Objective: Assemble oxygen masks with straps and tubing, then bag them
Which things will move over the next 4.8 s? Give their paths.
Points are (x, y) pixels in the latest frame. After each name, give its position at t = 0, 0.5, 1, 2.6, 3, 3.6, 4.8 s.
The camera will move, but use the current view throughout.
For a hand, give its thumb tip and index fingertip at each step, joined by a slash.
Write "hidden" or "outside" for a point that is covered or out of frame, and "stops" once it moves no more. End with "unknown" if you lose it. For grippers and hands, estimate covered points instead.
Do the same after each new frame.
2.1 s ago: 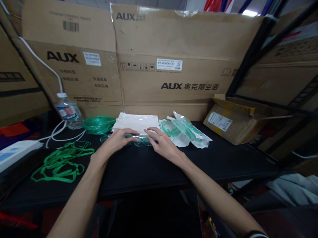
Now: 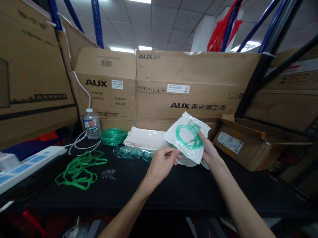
white and clear pouch: (188, 137) (177, 138) (169, 123) (145, 141) (146, 140) stops
coiled green tubing: (188, 137) (176, 140) (159, 169) (156, 184) (158, 183) (156, 181) (155, 178)
clear green oxygen mask: (193, 131) (181, 132) (170, 157) (171, 176) (173, 175) (170, 174) (168, 181)
green elastic strap: (193, 139) (183, 141) (168, 170) (169, 189) (169, 189) (159, 190) (167, 185)
left hand: (178, 150)/(181, 154) (172, 146)/(176, 150) (157, 169)/(159, 178) (154, 184)/(153, 190) (154, 185)/(153, 191) (144, 180)/(143, 168) (162, 182)/(162, 185)
right hand: (196, 130)/(191, 131) (190, 131)/(181, 133) (175, 113)/(175, 113) (139, 142)/(141, 139) unknown

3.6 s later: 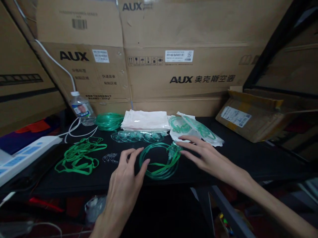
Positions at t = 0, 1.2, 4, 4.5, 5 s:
coiled green tubing: (158, 161) (156, 159) (109, 117) stops
clear green oxygen mask: (173, 153) (171, 159) (205, 173) (168, 146) (170, 154)
green elastic strap: (163, 168) (170, 163) (196, 163) (164, 144) (153, 146)
left hand: (147, 160)/(144, 149) (165, 160)/(165, 163) unknown
right hand: (182, 153)/(173, 144) (175, 164)/(170, 159) (201, 160)/(193, 165) (169, 151)/(159, 144) (168, 161)/(165, 147)

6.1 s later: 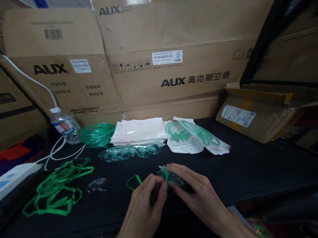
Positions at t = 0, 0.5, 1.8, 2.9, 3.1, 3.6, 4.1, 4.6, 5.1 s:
clear green oxygen mask: (171, 178) (169, 180) (169, 171) (178, 165) (183, 165) (176, 171) (173, 172) (163, 177) (166, 198)
green elastic strap: (135, 182) (135, 183) (172, 204) (168, 225) (182, 206) (59, 179) hidden hidden hidden
small metal nose clip: hidden hidden hidden (189, 174) (188, 175) (187, 177) (185, 177) (177, 191) (167, 210)
left hand: (164, 184)/(166, 191) (162, 187)/(166, 196) (167, 184)/(169, 192) (169, 219)/outside (167, 220)/outside (57, 162)/(60, 170) (81, 163)/(78, 155) (158, 168)/(161, 186) (163, 176)/(165, 196)
right hand: (173, 183)/(164, 170) (177, 190)/(166, 180) (175, 180)/(175, 175) (178, 170)/(183, 163) (178, 168)/(184, 160) (175, 176)/(177, 166) (174, 178)/(174, 167) (167, 202)/(164, 167) (171, 207)/(160, 178)

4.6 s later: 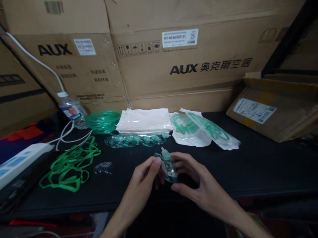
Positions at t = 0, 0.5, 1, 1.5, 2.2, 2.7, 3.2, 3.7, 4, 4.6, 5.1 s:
clear green oxygen mask: (167, 167) (171, 186) (177, 165) (177, 170) (182, 168) (181, 170) (176, 170) (179, 174) (182, 180) (183, 179) (183, 182)
small metal nose clip: (181, 181) (170, 197) (171, 166) (170, 170) (173, 165) (172, 166) (171, 165) (171, 165) (174, 171) (168, 177) (162, 173)
left hand: (163, 158)/(165, 174) (168, 166)/(169, 184) (170, 172)/(174, 164) (168, 173)/(170, 166) (170, 171)/(172, 173) (172, 171)/(175, 174) (171, 170)/(173, 176) (169, 170)/(169, 171) (174, 182)/(178, 167) (169, 184)/(173, 170) (164, 181)/(167, 167)
right hand: (171, 189)/(170, 157) (175, 195)/(165, 167) (175, 169)/(177, 157) (175, 174)/(171, 164) (177, 169)/(171, 163) (176, 171)/(168, 165) (179, 173)/(166, 164) (178, 170)/(169, 164) (177, 167)/(172, 166) (176, 183)/(172, 181) (177, 184)/(174, 186)

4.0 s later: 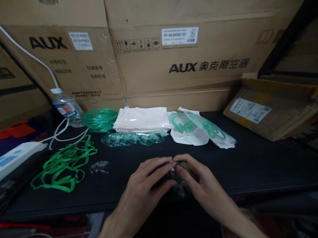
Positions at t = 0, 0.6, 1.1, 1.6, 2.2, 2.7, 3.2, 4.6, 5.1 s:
clear green oxygen mask: (180, 178) (181, 177) (181, 180) (178, 177) (177, 174) (170, 145) (130, 153) (117, 150) (117, 150)
small metal nose clip: (172, 169) (166, 175) (160, 171) (107, 171) hidden hidden hidden hidden hidden
left hand: (172, 180)/(176, 165) (167, 183)/(171, 168) (162, 180)/(165, 166) (117, 172)/(115, 167) (97, 184)/(95, 164) (148, 155)/(151, 144) (96, 138)/(103, 132) (235, 171)/(239, 160) (221, 154)/(214, 141)
right hand: (175, 165)/(170, 165) (174, 182)/(170, 180) (174, 183)/(171, 185) (174, 178)/(169, 178) (172, 178)/(168, 172) (165, 151)/(163, 139) (130, 159)/(126, 143) (209, 118)/(211, 126) (211, 121)/(212, 126)

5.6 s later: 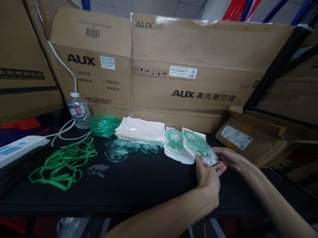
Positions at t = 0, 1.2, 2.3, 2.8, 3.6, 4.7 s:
white and clear pouch: (200, 147) (194, 136) (149, 119) (141, 128) (141, 129) (145, 129)
oxygen mask with green strap and tubing: (199, 145) (194, 133) (158, 179) (157, 179) (158, 179) (162, 175)
left hand: (206, 163)/(201, 155) (199, 142)/(198, 144) (137, 175)/(135, 167) (138, 173)/(140, 181) (145, 178)/(148, 174) (162, 176)/(169, 165)
right hand: (208, 147)/(207, 149) (212, 119)/(203, 121) (141, 100)/(143, 99) (138, 126)/(138, 120) (134, 128)/(135, 121) (172, 172)/(168, 171)

